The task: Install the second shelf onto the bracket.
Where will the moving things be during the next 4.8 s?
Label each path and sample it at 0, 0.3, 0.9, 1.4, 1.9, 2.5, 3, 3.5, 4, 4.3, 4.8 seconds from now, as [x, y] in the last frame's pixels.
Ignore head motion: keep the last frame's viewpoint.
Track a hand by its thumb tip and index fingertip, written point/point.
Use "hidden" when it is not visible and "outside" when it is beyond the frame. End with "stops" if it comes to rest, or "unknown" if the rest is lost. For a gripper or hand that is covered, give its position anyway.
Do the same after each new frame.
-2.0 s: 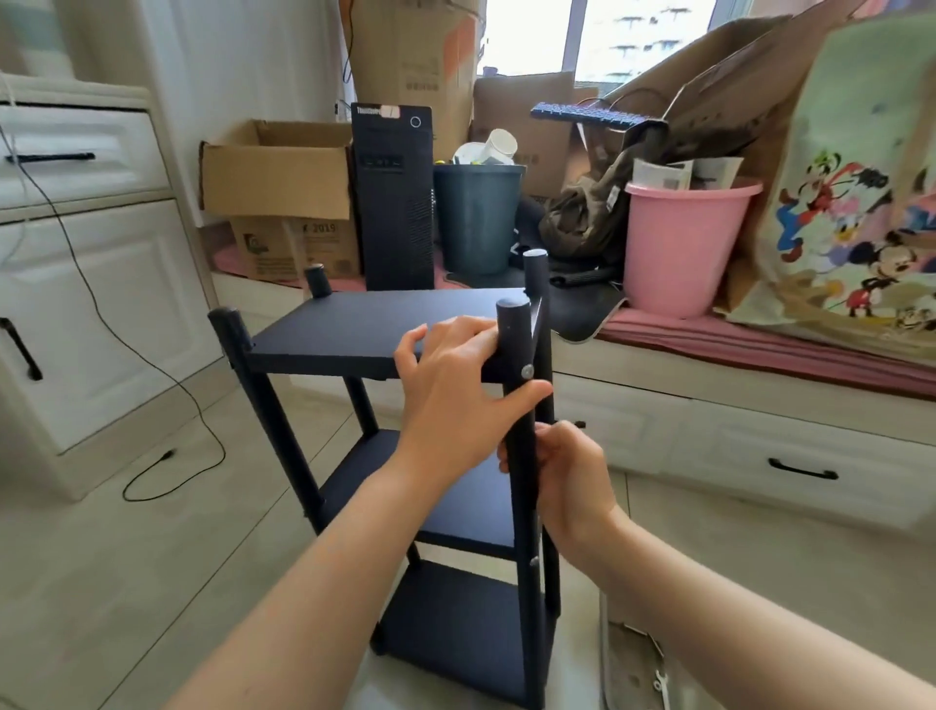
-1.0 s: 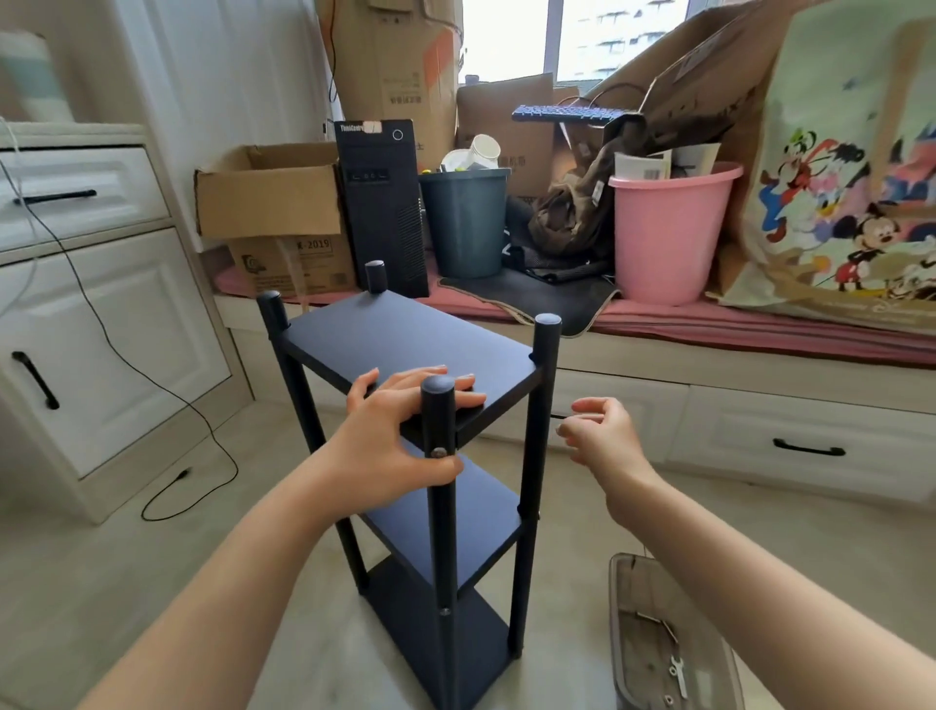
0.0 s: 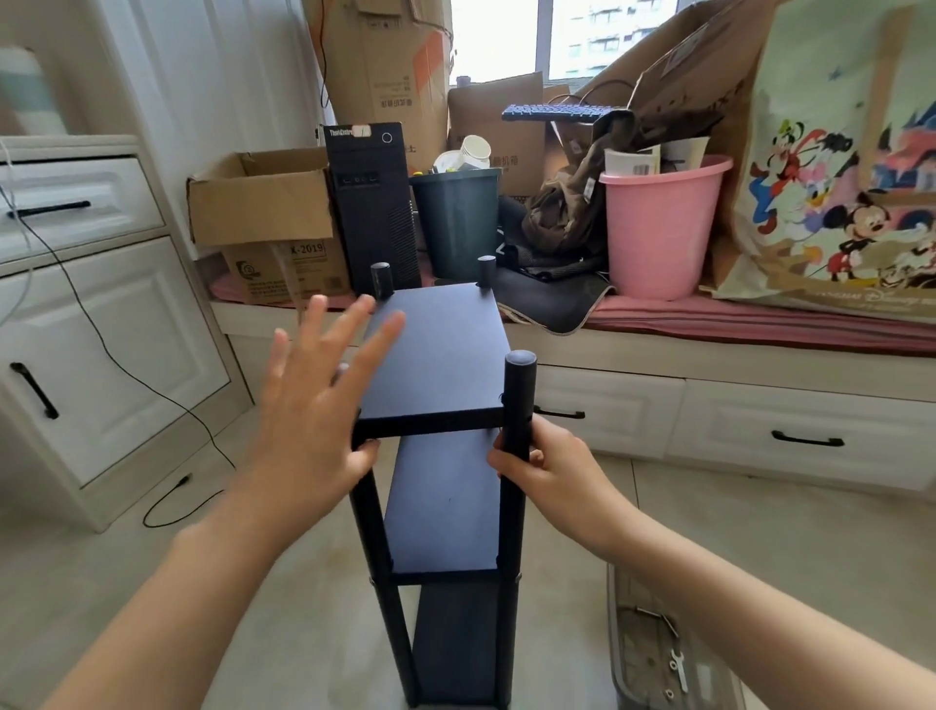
black three-tier shelf rack: [445, 495] [447, 503] [455, 514] [426, 506] [422, 504] [430, 517] [456, 512] [463, 508] [462, 514] [463, 512] [443, 522]
left hand: [374, 443]/[393, 314] [468, 467]/[479, 386] [459, 430]/[478, 383] [428, 475]/[454, 391] [457, 434]/[439, 410] [405, 448]/[381, 435] [469, 388]/[477, 322] [495, 346]/[501, 312] [500, 349]/[508, 315] [498, 362]/[508, 318] [423, 422]/[434, 382]
right hand: [489, 452]/[502, 456] [482, 460]/[486, 445] [473, 473]/[480, 471] [481, 483]/[453, 455] [483, 348]/[471, 370] [561, 365]/[542, 391] [544, 372]/[547, 353] [553, 381]/[546, 371] [548, 384]/[544, 373] [546, 383]/[545, 372] [550, 416]/[559, 423]

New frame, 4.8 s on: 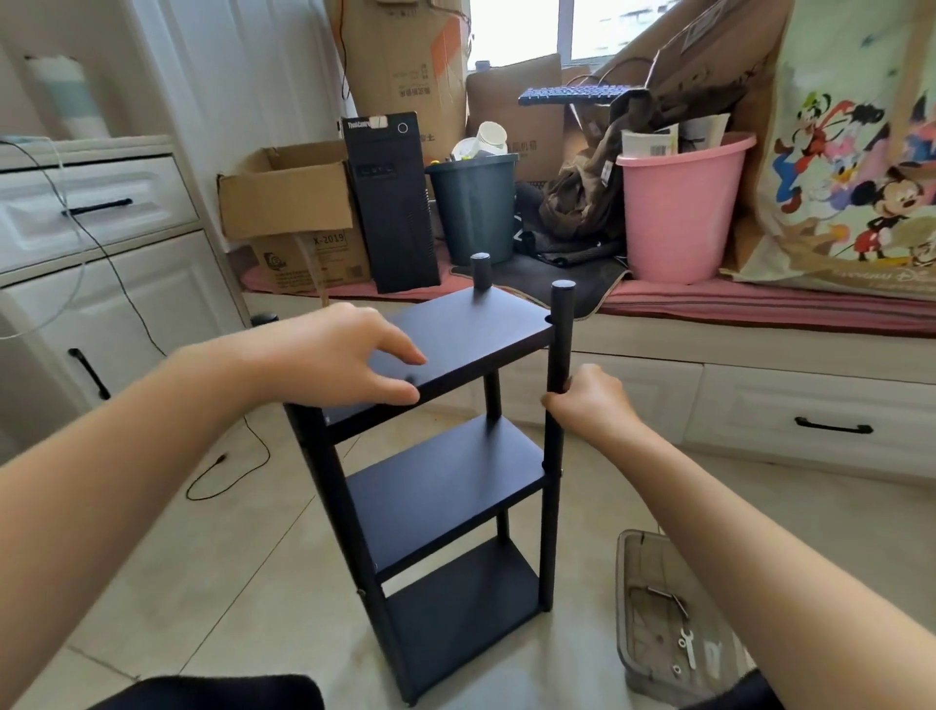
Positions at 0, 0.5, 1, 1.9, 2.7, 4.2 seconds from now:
black three-tier shelf rack: [446, 490] [429, 492] [484, 492] [542, 483] [548, 496] [586, 478]
left hand: [424, 395]/[436, 360] [346, 431]/[364, 366] [531, 446]/[544, 362] [603, 414]/[628, 346] [640, 441]/[606, 379] [628, 419]/[586, 383]
right hand: [552, 395]/[561, 403] [439, 374]/[436, 394] [564, 327]/[545, 341] [629, 375]/[571, 395] [629, 389]/[580, 397] [639, 639]/[651, 626]

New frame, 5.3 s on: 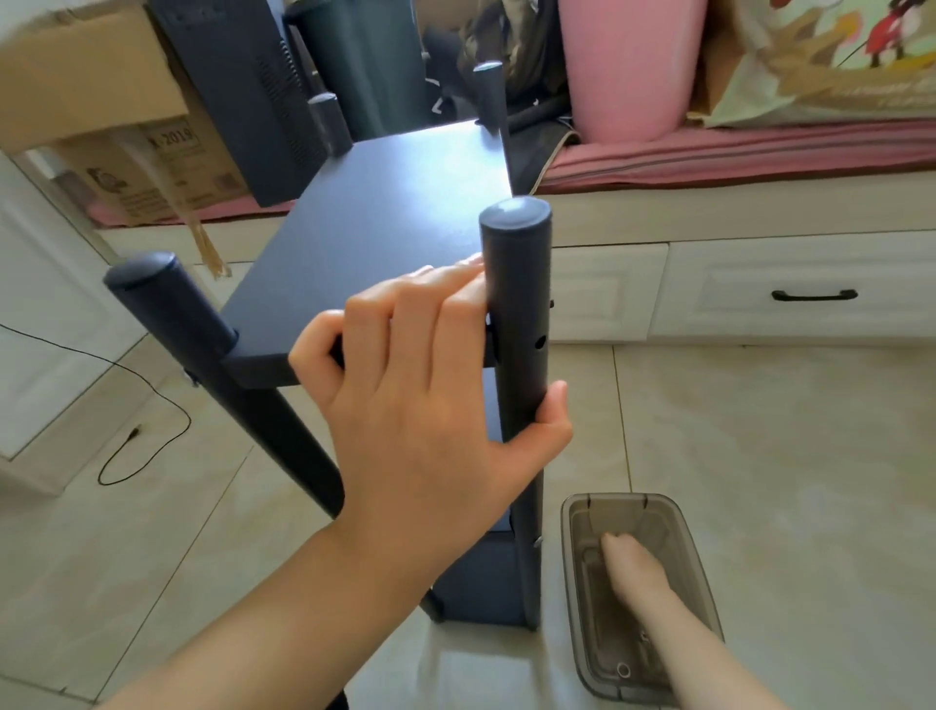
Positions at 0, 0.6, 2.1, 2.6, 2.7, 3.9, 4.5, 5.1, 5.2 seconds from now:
black three-tier shelf rack: [461, 447] [402, 487] [408, 500] [398, 497] [401, 494] stops
left hand: [546, 353]/[476, 292] [530, 361]/[463, 248] [485, 359]/[492, 321] [497, 357]/[489, 320] [496, 353]/[488, 320] [488, 349]/[483, 313] stops
right hand: [610, 552]/[605, 549] [596, 467]/[597, 462] [582, 377]/[576, 370] [572, 365]/[558, 355] [575, 359]/[556, 352] [571, 353]/[553, 345] [571, 355]/[557, 345] [566, 358]/[551, 348] [562, 364]/[551, 354]

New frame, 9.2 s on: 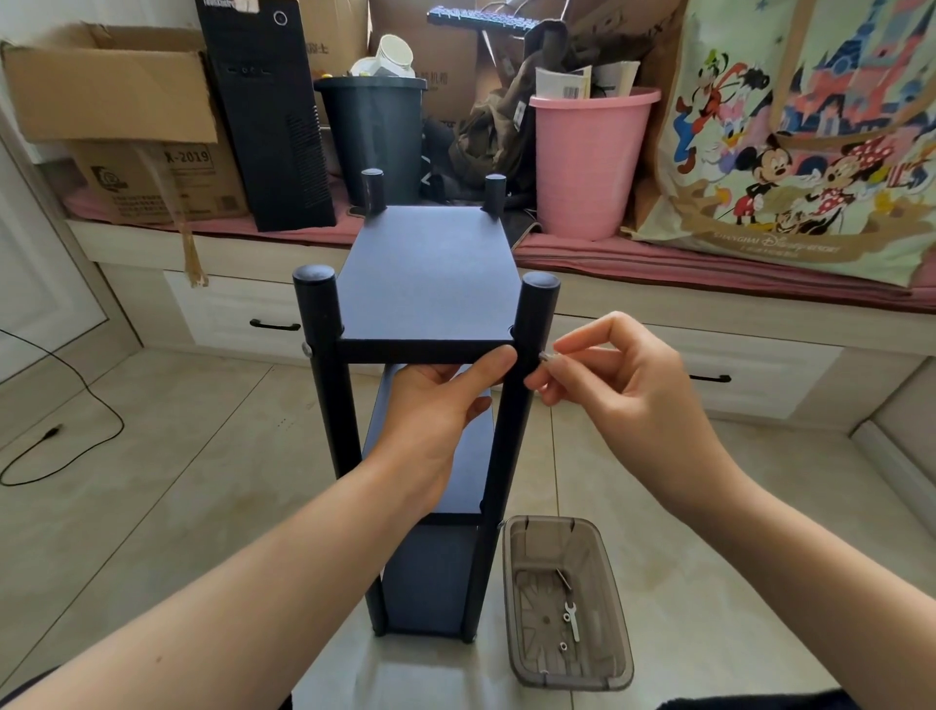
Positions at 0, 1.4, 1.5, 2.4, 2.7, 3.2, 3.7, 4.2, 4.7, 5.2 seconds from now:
black three-tier shelf rack: [434, 448] [434, 448] [433, 448] [431, 447] [428, 449] [429, 452] [430, 449] [458, 435] [472, 429] [479, 423]
silver bolt: [546, 356] [539, 357] [538, 357] [530, 357] [528, 357] [525, 357] [524, 357] [523, 355] stops
left hand: [510, 357]/[502, 335] [512, 352]/[501, 333] [510, 361]/[505, 344] [494, 348]/[488, 309] [519, 374]/[484, 317] [522, 357]/[482, 320] [524, 348]/[488, 322] [524, 347]/[490, 325] [519, 347]/[487, 333] [520, 345]/[485, 337]
right hand: [556, 360]/[558, 359] [539, 354]/[547, 346] [537, 355]/[541, 340] [529, 355]/[523, 323] [521, 360]/[519, 333] [538, 336]/[507, 337] [541, 473]/[535, 479] [565, 625]/[566, 628] [570, 636]/[564, 629] [567, 633]/[559, 631]

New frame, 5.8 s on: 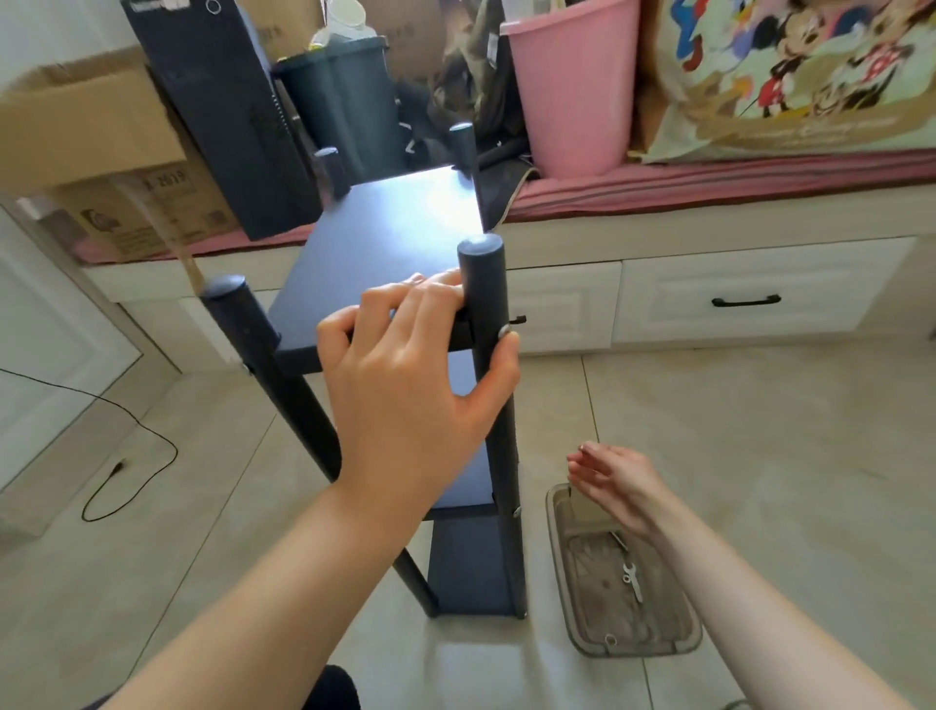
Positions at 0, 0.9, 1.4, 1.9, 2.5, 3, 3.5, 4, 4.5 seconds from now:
black three-tier shelf rack: [439, 436] [312, 448] [255, 454] [294, 484] [319, 512] [311, 507] stops
silver bolt: [505, 331] [254, 318] [112, 440] [159, 601] [223, 665] [216, 676] stops
small silver nut: hidden hidden hidden hidden hidden [299, 588] [268, 633] hidden hidden
left hand: [503, 322]/[464, 303] [250, 315]/[220, 320] [107, 446]/[87, 426] [155, 608]/[147, 591] [219, 677]/[202, 664] [224, 678]/[226, 595] [223, 680]/[238, 624] [220, 675]/[237, 625] [229, 683]/[235, 630]
right hand: [584, 448]/[576, 454] [375, 388]/[373, 403] [268, 436]/[277, 443] [288, 515]/[298, 519] [312, 563]/[319, 566] [283, 586]/[290, 588] [257, 626]/[251, 630] [234, 655]/[232, 654] [235, 659]/[232, 651]

